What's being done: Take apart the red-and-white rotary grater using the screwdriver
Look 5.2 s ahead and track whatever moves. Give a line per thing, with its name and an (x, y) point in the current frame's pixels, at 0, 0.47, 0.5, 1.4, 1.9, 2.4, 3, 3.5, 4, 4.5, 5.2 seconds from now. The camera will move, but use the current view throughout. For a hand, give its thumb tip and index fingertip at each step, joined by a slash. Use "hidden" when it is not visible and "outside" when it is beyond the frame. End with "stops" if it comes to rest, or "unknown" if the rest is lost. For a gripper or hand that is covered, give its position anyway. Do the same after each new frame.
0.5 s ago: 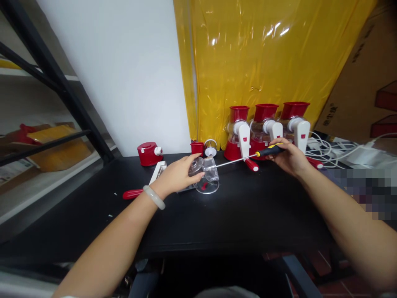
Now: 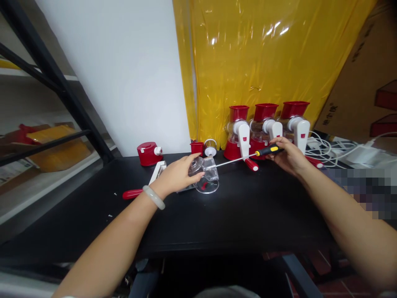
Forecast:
right hand: (273, 144)/(274, 143) (271, 140)/(271, 146) (271, 141)/(271, 145) (274, 145)/(273, 143) (272, 142)/(272, 144) (273, 138)/(271, 146) (273, 138)/(270, 146) (273, 146)/(273, 145) (271, 140)/(270, 147) (283, 134)/(275, 143) (280, 135)/(274, 143)

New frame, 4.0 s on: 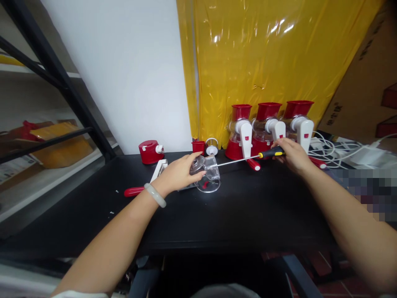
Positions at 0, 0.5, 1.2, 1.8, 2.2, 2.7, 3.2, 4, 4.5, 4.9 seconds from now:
right hand: (274, 139)/(273, 146) (286, 133)/(278, 143) (284, 134)/(277, 142) (283, 139)/(278, 142) (277, 140)/(277, 142) (277, 138)/(274, 144) (279, 136)/(273, 146) (280, 149)/(278, 142) (281, 149)/(277, 143) (274, 142)/(274, 144)

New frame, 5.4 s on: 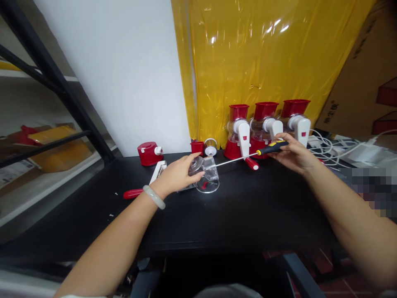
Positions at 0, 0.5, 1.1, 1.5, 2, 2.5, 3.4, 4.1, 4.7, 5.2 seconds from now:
black-and-yellow screwdriver: (255, 154) (255, 157) (256, 155) (255, 156) (255, 154) (254, 155) (253, 156) (248, 156) stops
right hand: (279, 150)/(278, 138) (273, 138)/(270, 145) (283, 154)/(280, 139) (295, 128)/(274, 143) (276, 145)/(276, 139) unknown

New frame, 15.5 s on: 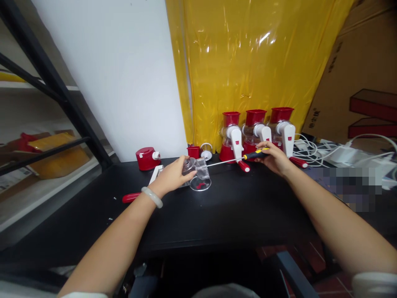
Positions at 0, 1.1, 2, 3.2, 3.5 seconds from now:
right hand: (259, 149)/(259, 147) (262, 142)/(257, 151) (260, 145)/(260, 146) (264, 140)/(259, 146) (258, 147)/(257, 148)

